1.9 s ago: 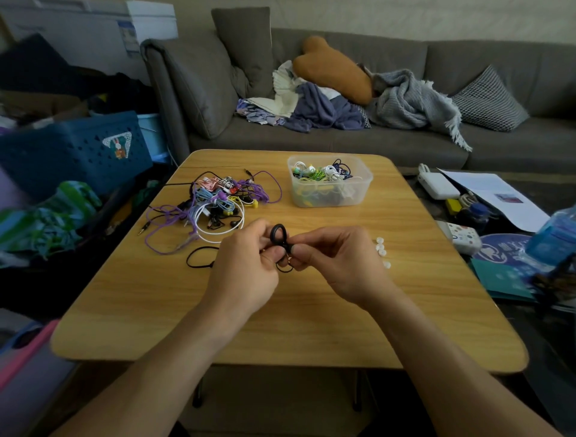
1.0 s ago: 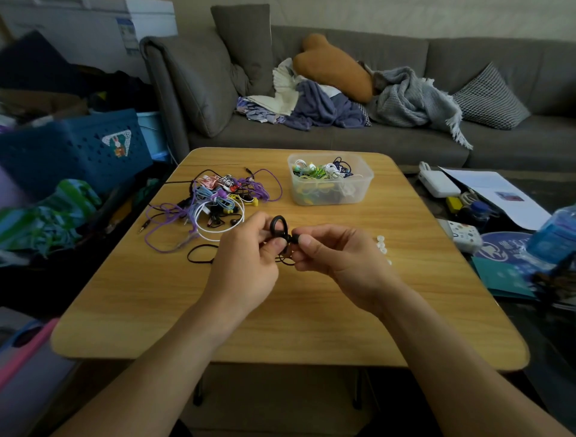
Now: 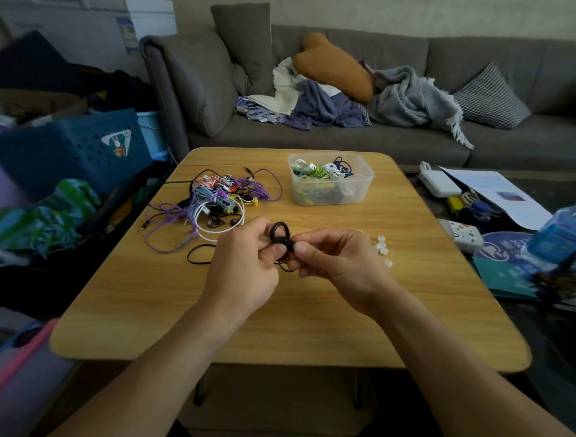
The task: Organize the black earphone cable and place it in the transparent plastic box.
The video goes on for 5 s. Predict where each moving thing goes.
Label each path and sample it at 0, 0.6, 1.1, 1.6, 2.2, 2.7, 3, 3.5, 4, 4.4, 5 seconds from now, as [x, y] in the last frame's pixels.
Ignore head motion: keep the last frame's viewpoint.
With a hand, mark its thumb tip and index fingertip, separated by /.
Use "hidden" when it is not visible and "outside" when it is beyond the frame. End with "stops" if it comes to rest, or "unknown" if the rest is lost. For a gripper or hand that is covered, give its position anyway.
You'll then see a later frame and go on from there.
black earphones: [282, 243] [285, 240] [274, 249] [264, 243] [268, 258] [256, 256] [247, 250] [280, 212] [362, 102] [364, 107] [333, 168]
left hand: [274, 247]/[283, 241] [266, 246]/[285, 238] [269, 250]/[277, 248] [259, 246]/[263, 241] [263, 254]/[267, 252] [252, 233]/[263, 232] [245, 221]/[258, 227] [241, 200]/[255, 197] [217, 166]/[231, 167] [219, 189]/[222, 186] [216, 200]/[218, 195]
right hand: [298, 249]/[291, 243] [293, 248]/[284, 241] [285, 251]/[280, 242] [276, 247]/[272, 240] [274, 260]/[272, 250] [248, 300]/[273, 216] [250, 261]/[248, 214] [287, 218]/[280, 211] [359, 117]/[362, 112] [370, 107]/[372, 99] [341, 156]/[347, 156]

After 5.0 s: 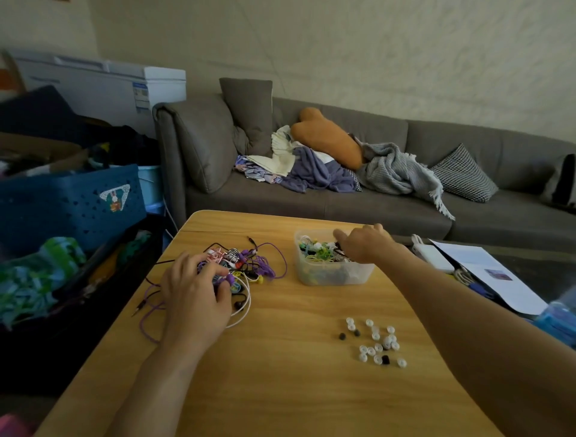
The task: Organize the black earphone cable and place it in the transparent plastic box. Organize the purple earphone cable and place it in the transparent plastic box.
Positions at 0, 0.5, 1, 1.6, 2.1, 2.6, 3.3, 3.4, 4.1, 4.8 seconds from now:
black earphones: [339, 248] [348, 246] [354, 251] stops
purple earphones: [261, 263] [261, 263] [261, 263] [258, 244] [280, 233] [277, 326] [306, 364] [311, 370] [306, 376] [318, 363]
left hand: [224, 283]/[226, 278] [214, 282]/[221, 279] [213, 286]/[210, 268] [204, 282]/[200, 269] [259, 270]/[292, 285] [250, 279]/[272, 284] [324, 293]/[333, 329] [328, 297]/[337, 334] [326, 316]/[326, 316] [344, 321]/[339, 301]
right hand: [347, 238]/[352, 236] [363, 241]/[363, 241] [349, 225]/[347, 227] [284, 245]/[274, 243] [316, 229]/[305, 226] [327, 355]/[293, 339] [329, 315]/[325, 298] [331, 315]/[330, 295] [402, 314]/[392, 305] [369, 310]/[367, 296]

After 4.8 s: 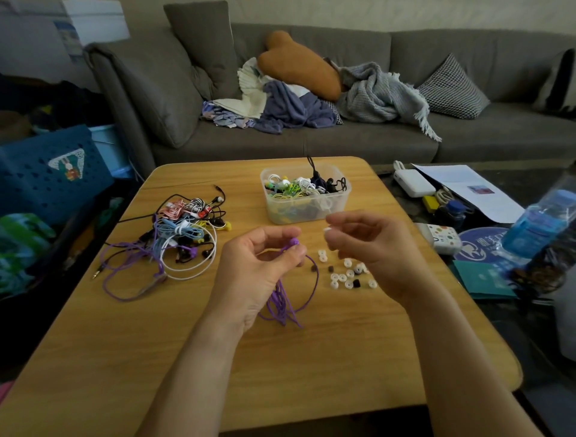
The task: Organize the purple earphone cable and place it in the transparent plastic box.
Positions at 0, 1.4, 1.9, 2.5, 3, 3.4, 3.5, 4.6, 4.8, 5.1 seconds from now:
purple earphones: [284, 296] [289, 276] [283, 274] [282, 272] [272, 277] [273, 278] [274, 278] [284, 279] stops
white silicone ear tip: [328, 232] hidden hidden hidden hidden hidden [263, 235] [291, 242] stops
left hand: [305, 252]/[299, 233] [291, 238]/[289, 220] [279, 237]/[282, 223] [263, 241]/[277, 229] [252, 239]/[264, 217] [253, 244]/[264, 219] [254, 242]/[264, 218] [286, 249]/[291, 231] stops
right hand: [330, 237]/[330, 224] [297, 236]/[297, 227] [288, 237]/[285, 229] [281, 243]/[278, 236] [265, 250]/[265, 232] [263, 247]/[262, 233] [269, 246]/[266, 232] [293, 247]/[292, 240] [292, 251]/[293, 247] [295, 254]/[293, 251]

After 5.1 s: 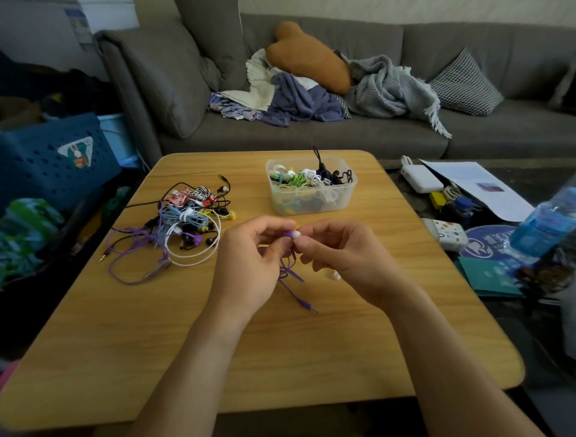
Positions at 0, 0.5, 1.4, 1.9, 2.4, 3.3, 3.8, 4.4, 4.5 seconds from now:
purple earphones: [287, 268] [283, 268] [285, 275] [288, 277] [291, 284] [269, 280] [269, 293] [271, 300] [271, 300]
white silicone ear tip: [296, 234] [283, 228] [281, 236] [276, 236] [280, 240] hidden hidden hidden hidden
left hand: [288, 239]/[298, 222] [281, 238]/[291, 223] [286, 243]/[288, 232] [284, 242]/[278, 234] [281, 245]/[289, 234] [265, 218]/[280, 222] [281, 234]/[289, 247] [285, 240]/[291, 247] [285, 240]/[292, 247]
right hand: [298, 243]/[296, 240] [308, 241]/[295, 239] [304, 236]/[301, 242] [310, 241]/[299, 240] [308, 238]/[296, 236] [373, 241]/[362, 235] [346, 249]/[349, 250] [329, 246]/[331, 244] [330, 247]/[328, 244]

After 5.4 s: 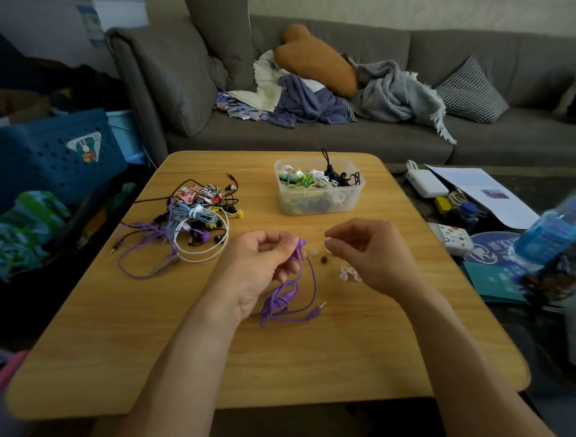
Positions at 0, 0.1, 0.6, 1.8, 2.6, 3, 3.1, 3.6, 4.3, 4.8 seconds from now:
purple earphones: [282, 296] [283, 294] [290, 287] [292, 289] [285, 289] [285, 302] [285, 306] [281, 305] [283, 313] [284, 305]
white silicone ear tip: [328, 239] [323, 234] [309, 225] hidden [304, 234] [307, 249] [306, 253] [302, 256] [295, 261] [292, 246]
left hand: [294, 240]/[299, 244] [293, 235]/[298, 240] [295, 227]/[302, 231] [288, 225]/[293, 229] [290, 226]/[295, 230] [294, 239]/[299, 242] [294, 243]/[299, 246] [290, 236]/[296, 241] [288, 253]/[294, 257] [282, 241]/[288, 244]
right hand: [329, 242]/[328, 238] [322, 244]/[324, 236] [307, 236]/[311, 225] [299, 229]/[299, 230] [313, 239]/[309, 229] [313, 255]/[303, 245] [312, 257]/[303, 249] [302, 250]/[295, 244] [298, 265]/[299, 260] [294, 249]/[296, 248]

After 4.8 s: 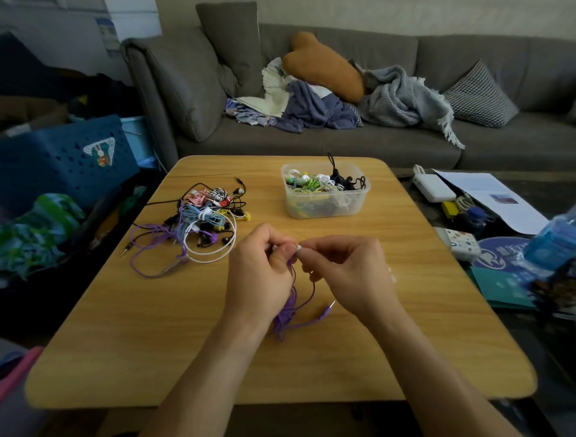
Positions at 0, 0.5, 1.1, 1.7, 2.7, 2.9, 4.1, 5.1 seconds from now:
purple earphones: [289, 305] [285, 305] [285, 304] [283, 308] [277, 310] [279, 306] [288, 304] [328, 144]
white silicone ear tip: [298, 248] [292, 248] [296, 247] [291, 254] [290, 257] [293, 248] hidden hidden
left hand: [288, 242]/[294, 246] [281, 240]/[291, 245] [285, 241]/[288, 242] [278, 245]/[288, 250] [282, 249]/[291, 253] [281, 242]/[288, 245] [288, 257]/[289, 265] [333, 110]/[337, 96]
right hand: [300, 251]/[301, 250] [293, 253]/[293, 246] [297, 253]/[293, 240] [296, 254]/[290, 250] [292, 259]/[292, 253] [290, 255]/[289, 245] [362, 240]/[360, 237] [337, 215]/[352, 181]

